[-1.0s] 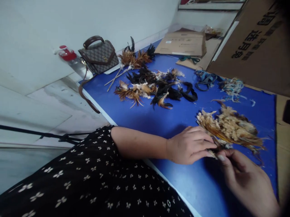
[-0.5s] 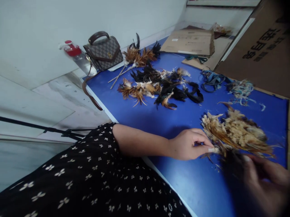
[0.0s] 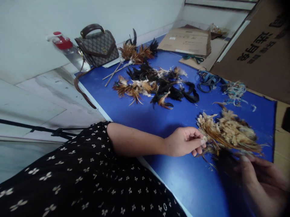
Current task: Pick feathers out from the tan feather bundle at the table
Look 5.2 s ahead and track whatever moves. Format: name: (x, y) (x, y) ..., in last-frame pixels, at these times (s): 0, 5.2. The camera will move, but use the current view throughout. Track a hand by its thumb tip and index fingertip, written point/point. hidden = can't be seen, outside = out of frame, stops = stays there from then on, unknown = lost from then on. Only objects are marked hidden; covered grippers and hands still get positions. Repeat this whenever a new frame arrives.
small bunch of dark feathers: (203, 142) (205, 159)
left hand: (207, 142)/(203, 144) (213, 168)/(203, 162)

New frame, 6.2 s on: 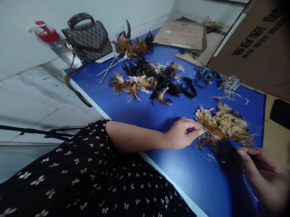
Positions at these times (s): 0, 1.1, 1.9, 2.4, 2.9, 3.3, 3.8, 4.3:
small bunch of dark feathers: (201, 134) (199, 141) (199, 142) (198, 142) (197, 138) (198, 143) (200, 144) (198, 146)
left hand: (206, 133)/(201, 135) (216, 142)/(203, 144) (213, 141)/(203, 143) (213, 139)/(202, 142) (206, 136)/(202, 136) (206, 138)/(204, 138) (213, 142)/(204, 141) (214, 142)/(203, 142)
right hand: (238, 152)/(240, 151) (208, 146)/(212, 137) (206, 145)/(211, 138) (206, 146)/(209, 143) (213, 161)/(212, 160) (205, 146)/(209, 142) (205, 144)/(211, 140) (204, 146)/(206, 144)

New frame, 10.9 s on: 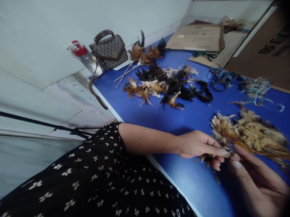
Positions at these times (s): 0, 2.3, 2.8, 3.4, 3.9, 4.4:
small bunch of dark feathers: (217, 156) (215, 149) (219, 146) (218, 144) (218, 157) (217, 158)
left hand: (237, 158)/(222, 157) (233, 149)/(224, 150) (237, 145)/(226, 150) (232, 148)/(222, 149) (237, 163)/(222, 160) (240, 165)/(221, 161)
right hand: (228, 164)/(236, 150) (234, 160)/(239, 147) (228, 164)/(226, 155) (235, 164)/(239, 159) (229, 160)/(231, 157) (226, 164)/(225, 159)

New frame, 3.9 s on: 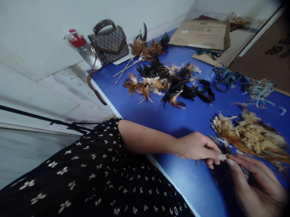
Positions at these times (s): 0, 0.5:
right hand: (229, 162)/(232, 159) (226, 166)/(226, 161)

